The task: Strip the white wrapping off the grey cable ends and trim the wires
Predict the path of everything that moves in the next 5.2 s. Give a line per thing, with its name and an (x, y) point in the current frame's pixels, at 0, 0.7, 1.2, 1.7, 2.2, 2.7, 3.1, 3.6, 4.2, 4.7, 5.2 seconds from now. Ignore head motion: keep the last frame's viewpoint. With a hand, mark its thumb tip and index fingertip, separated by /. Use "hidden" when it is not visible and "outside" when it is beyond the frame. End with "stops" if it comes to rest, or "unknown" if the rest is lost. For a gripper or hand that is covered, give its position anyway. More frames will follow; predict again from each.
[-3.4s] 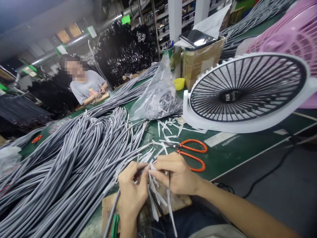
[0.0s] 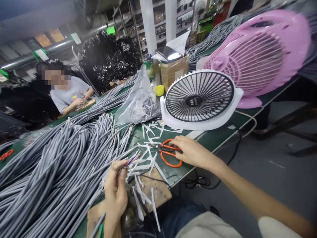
orange-handled scissors: (167, 150) (170, 146) (162, 146) (154, 159) (144, 173) (152, 165) (144, 165) (152, 148) (166, 158) (173, 155) (173, 155)
grey cable: (125, 166) (127, 167) (125, 179) (130, 189) (123, 191) (130, 180) (127, 170) (123, 167) (118, 166) (125, 168) (128, 172)
white wrapping strip: (139, 169) (140, 168) (141, 168) (145, 170) (143, 180) (151, 165) (142, 184) stops
left hand: (124, 168)/(128, 163) (124, 170)/(130, 166) (121, 175)/(128, 176) (126, 179)/(135, 190) (124, 181)/(131, 197) (127, 178)/(134, 180) (127, 170)/(130, 170) (124, 168)/(124, 167) (118, 167)/(125, 170) (122, 171)/(120, 155) (129, 177)/(127, 169)
right hand: (178, 150)/(169, 147) (174, 146)/(170, 144) (154, 150)/(159, 142) (145, 159)/(152, 155) (142, 170)/(145, 168) (137, 167)/(150, 165) (128, 174)/(137, 166) (140, 150)/(147, 147) (155, 148)/(153, 150) (126, 165)/(127, 172) (126, 164)/(130, 166)

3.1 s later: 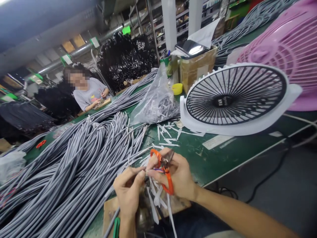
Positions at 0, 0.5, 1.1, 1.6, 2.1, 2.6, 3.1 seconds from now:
orange-handled scissors: (164, 169) (171, 151) (183, 162) (191, 161) stops
grey cable: (144, 171) (139, 167) (134, 165) (141, 168) (144, 172) (136, 177) (146, 180)
left hand: (143, 170)/(145, 170) (140, 168)/(139, 167) (135, 166)/(140, 170) (138, 170)/(135, 154) (145, 177)/(143, 169) (142, 174)/(143, 169) (156, 178)/(147, 193)
right hand: (146, 175)/(155, 167) (157, 151)/(165, 149) (171, 150)/(169, 152) (143, 165)/(142, 172) (143, 164)/(146, 167) (147, 158)/(151, 163) (152, 153)/(158, 160)

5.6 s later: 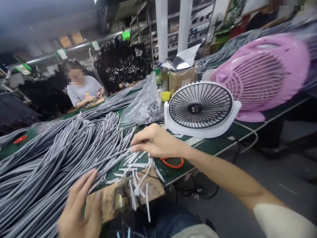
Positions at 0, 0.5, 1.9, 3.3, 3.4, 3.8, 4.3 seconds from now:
grey cable: (121, 157) (126, 160) (124, 158) (129, 167) (130, 167) (131, 168) (134, 166)
thin metal blade: hidden (152, 152) (136, 148) (137, 156) (137, 156) (138, 157) (142, 160)
left hand: (99, 193)/(95, 175) (128, 160)/(130, 156) (123, 163)/(127, 157) (119, 167)/(119, 165) (93, 202)/(96, 193) outside outside
right hand: (129, 151)/(132, 155) (154, 150)/(152, 153) (126, 146)/(130, 146) (129, 156)/(138, 165) (130, 156)/(139, 164) (130, 158)/(139, 164) (133, 161)/(141, 164)

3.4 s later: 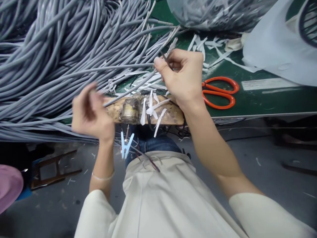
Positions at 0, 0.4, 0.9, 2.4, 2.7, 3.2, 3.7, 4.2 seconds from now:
orange-handled scissors: (214, 91) (214, 91) (214, 91) (214, 91) (214, 91) (220, 94) (194, 160) (185, 148)
grey cable: (141, 153) (147, 157) (144, 164) (148, 154) (153, 153) (149, 146) (154, 144) (156, 147)
grey cable: (145, 79) (145, 82) (149, 83) (133, 90) stops
thin metal blade: (166, 59) (166, 63) (168, 74) hidden hidden hidden hidden hidden
left hand: (89, 94)/(93, 86) (152, 156)/(152, 155) (154, 161)/(156, 159) (146, 158)/(144, 157) (151, 154)/(147, 153) (146, 149)/(148, 146) (148, 147)/(153, 148) (156, 147)/(159, 151)
right hand: (152, 59)/(164, 74) (151, 64)/(163, 76) (153, 70)/(161, 81) (160, 140)/(163, 151) (197, 89)/(194, 83) (222, 101)/(231, 99) (181, 157)/(188, 151) (167, 142)/(176, 144)

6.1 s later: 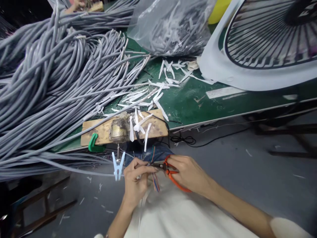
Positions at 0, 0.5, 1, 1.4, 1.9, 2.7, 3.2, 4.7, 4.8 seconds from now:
orange-handled scissors: (170, 171) (171, 174) (174, 182) (170, 177) (169, 179) (201, 139) (196, 86) stops
grey cable: (150, 169) (151, 169) (152, 172) (152, 175) (150, 173) (143, 168) (137, 166) hidden hidden
grey cable: (123, 110) (123, 110) (123, 110) (123, 110) (123, 110) (123, 110) (123, 110) (123, 81) (122, 82)
left hand: (148, 166)/(158, 171) (147, 167)/(158, 171) (150, 173)/(156, 180) (149, 174)/(156, 183) (147, 173)/(156, 181) (141, 166)/(147, 166) unknown
right hand: (171, 165)/(168, 171) (170, 167)/(168, 175) (162, 179)/(179, 188) (164, 174)/(170, 182) (166, 172)/(168, 181) (190, 128)/(196, 141) (162, 91)/(161, 95) (121, 60)/(130, 81) (122, 65)/(126, 81)

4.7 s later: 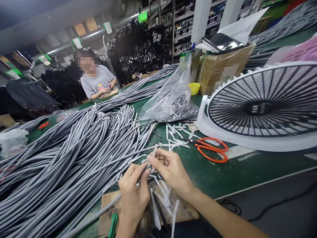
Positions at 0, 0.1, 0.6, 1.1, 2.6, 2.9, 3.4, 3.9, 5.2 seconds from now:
grey cable: (147, 168) (146, 168) (142, 163) (145, 166) (143, 170) (144, 168) (148, 167) (149, 165) (144, 167)
thin metal blade: (161, 160) (160, 160) (159, 171) (162, 183) (162, 176) (162, 174) (163, 172) (166, 175) (167, 176)
left hand: (145, 169)/(150, 164) (144, 168)/(149, 164) (140, 166)/(144, 159) (142, 167)/(145, 162) (139, 167)/(143, 165) (139, 168)/(144, 167) (144, 169)/(149, 169) (145, 168)/(148, 162) (142, 165)/(144, 165)
right hand: (145, 156)/(151, 163) (145, 157)/(148, 162) (148, 163)/(153, 179) (148, 172)/(152, 187) (152, 166)/(151, 176) (152, 164)/(152, 175) (153, 163)/(154, 177) (154, 163)/(155, 178) (155, 164)/(154, 174)

